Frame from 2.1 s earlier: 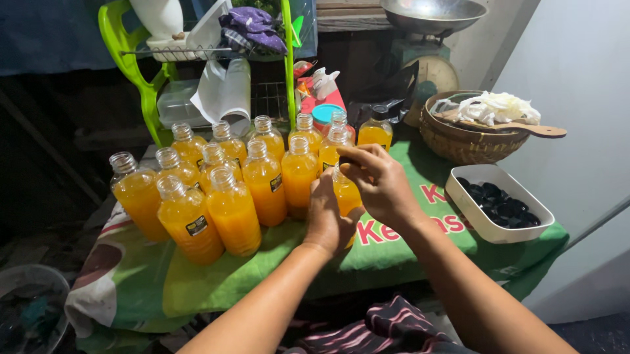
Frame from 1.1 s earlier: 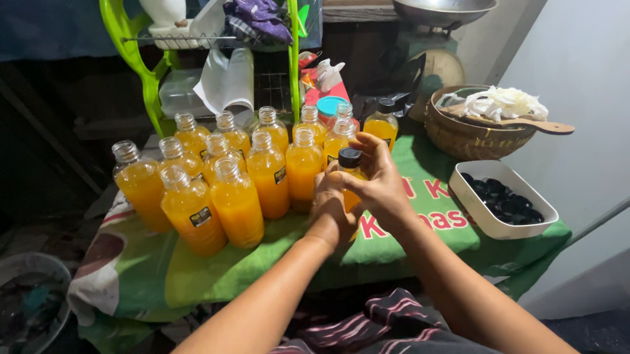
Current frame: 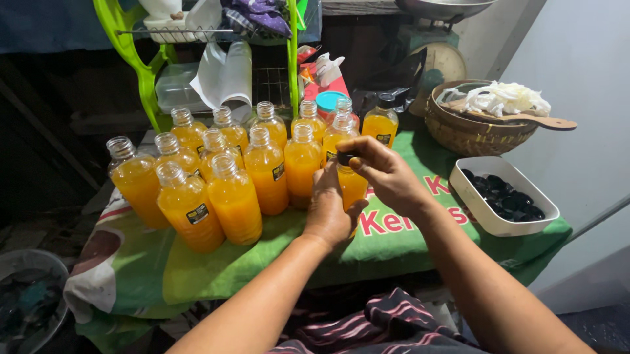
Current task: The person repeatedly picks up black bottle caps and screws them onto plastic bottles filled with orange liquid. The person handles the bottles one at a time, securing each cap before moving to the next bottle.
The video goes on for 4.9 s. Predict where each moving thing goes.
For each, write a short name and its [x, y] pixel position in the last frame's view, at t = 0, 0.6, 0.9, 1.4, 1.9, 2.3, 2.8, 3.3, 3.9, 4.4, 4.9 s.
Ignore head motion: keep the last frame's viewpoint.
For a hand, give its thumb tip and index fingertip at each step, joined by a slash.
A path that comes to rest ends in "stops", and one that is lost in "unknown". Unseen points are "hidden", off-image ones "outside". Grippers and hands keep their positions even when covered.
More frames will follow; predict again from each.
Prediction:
right hand: [352, 164]/[343, 151] [339, 160]/[351, 146] [346, 160]/[341, 143] [344, 165]/[341, 152] [337, 166]/[347, 146] [345, 163]/[348, 150] [337, 167]/[347, 149] [339, 162]/[347, 147] [343, 167]/[335, 146] [338, 164]/[332, 145] [333, 164]/[333, 144]

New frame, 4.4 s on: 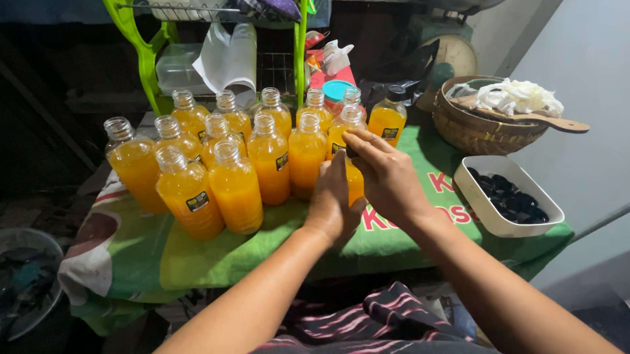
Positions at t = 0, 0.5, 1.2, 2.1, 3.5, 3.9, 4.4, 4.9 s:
right hand: [351, 156]/[346, 136] [345, 156]/[347, 135] [352, 156]/[350, 131] [356, 155]/[344, 133] [341, 158]/[350, 141] [353, 163]/[349, 135] [342, 156]/[362, 140] [342, 160]/[354, 134]

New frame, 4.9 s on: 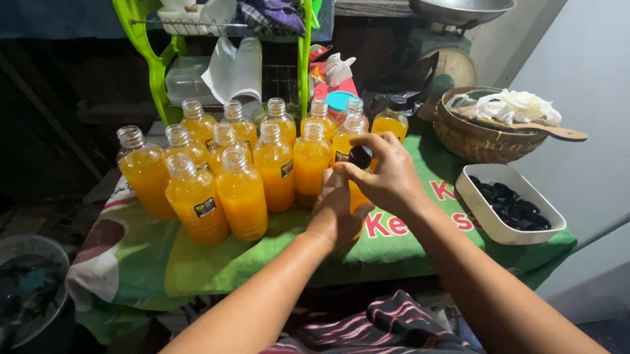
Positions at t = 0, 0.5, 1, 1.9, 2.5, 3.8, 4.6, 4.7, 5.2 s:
plastic bottle of orange juice: [357, 196] [354, 196] [351, 197] [418, 173] [421, 170] [415, 144] stops
black bottle cap: [360, 156] [361, 158] [360, 155] [437, 131] [440, 127] [432, 104] stops
plastic bottle of orange juice: [344, 146] [344, 146] [344, 146] [344, 146] [344, 146] [344, 146] [344, 146] [344, 146] [334, 162]
left hand: [370, 208]/[348, 164] [365, 222]/[332, 162] [348, 259]/[321, 210] unknown
right hand: [345, 168]/[357, 142] [345, 180]/[362, 135] [330, 217]/[361, 190] [411, 194]/[418, 173] [394, 194]/[436, 188] [418, 178]/[425, 168] [357, 206]/[381, 185] [350, 207]/[377, 182] [331, 195]/[354, 178]

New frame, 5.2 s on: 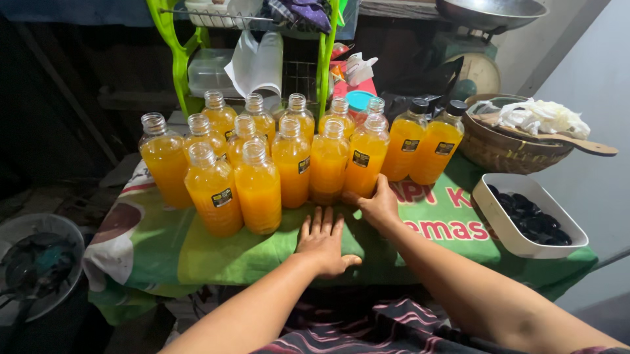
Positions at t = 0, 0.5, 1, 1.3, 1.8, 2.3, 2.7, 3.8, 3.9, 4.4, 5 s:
plastic bottle of orange juice: [365, 161] [374, 178] [387, 196] stops
left hand: [359, 261]/[339, 213] [359, 260]/[337, 212] [382, 244]/[371, 201] [388, 237]/[382, 205] [383, 236]/[379, 206] stops
right hand: [346, 194]/[370, 180] [356, 213]/[373, 190] [382, 235]/[379, 205] [454, 203]/[450, 194] [577, 223]/[576, 213] [505, 231]/[521, 214] [557, 215]/[549, 209] [569, 219]/[567, 212] [563, 222]/[564, 212] [539, 217]/[551, 211] [522, 206]/[523, 199]

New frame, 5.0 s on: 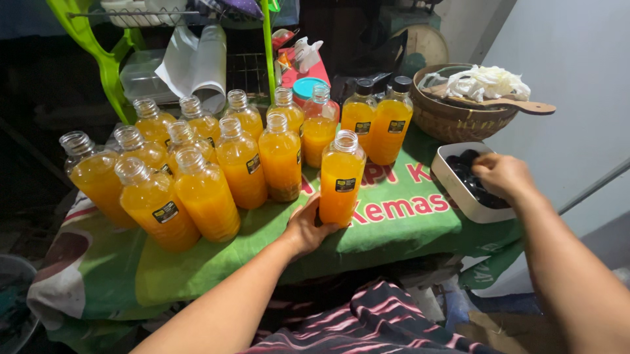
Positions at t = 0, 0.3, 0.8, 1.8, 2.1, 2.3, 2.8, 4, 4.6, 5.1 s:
black bottle cap: hidden hidden hidden hidden hidden hidden hidden [383, 125] [343, 136] [344, 136]
white tray of black caps: [480, 182] [481, 182] [483, 182] [449, 203] stops
right hand: [475, 172]/[475, 164] [463, 184]/[464, 174] [464, 172]/[469, 159] [419, 187]/[418, 184] [431, 186]/[420, 180] [421, 190]/[422, 184] [446, 180]/[443, 175] [393, 130]/[387, 109] [340, 145]/[334, 128] [331, 153]/[342, 117]

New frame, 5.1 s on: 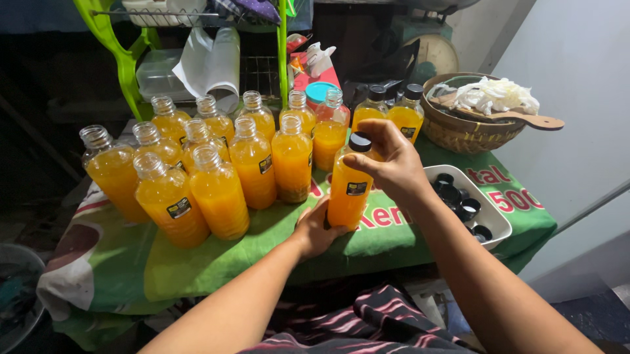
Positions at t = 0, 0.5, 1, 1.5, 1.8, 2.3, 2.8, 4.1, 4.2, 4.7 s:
plastic bottle of orange juice: [350, 187] [351, 187] [352, 186] [351, 185] [353, 186] [353, 185] [352, 185] [403, 153] [405, 152] [413, 149]
black bottle cap: [359, 142] [360, 141] [361, 141] [360, 141] [360, 143] [360, 143] [358, 142] [418, 114] [420, 114] [429, 111]
white tray of black caps: [458, 208] [458, 208] [458, 208] [458, 208] [458, 208] [475, 198] [486, 193] stops
right hand: [346, 157]/[357, 123] [349, 144]/[352, 128] [354, 146]/[352, 133] [350, 173]/[363, 142] [363, 209]/[372, 185] [408, 194]/[417, 183] [390, 212]/[402, 181] [373, 183]/[405, 173] [376, 182]/[405, 172] [385, 181]/[411, 172]

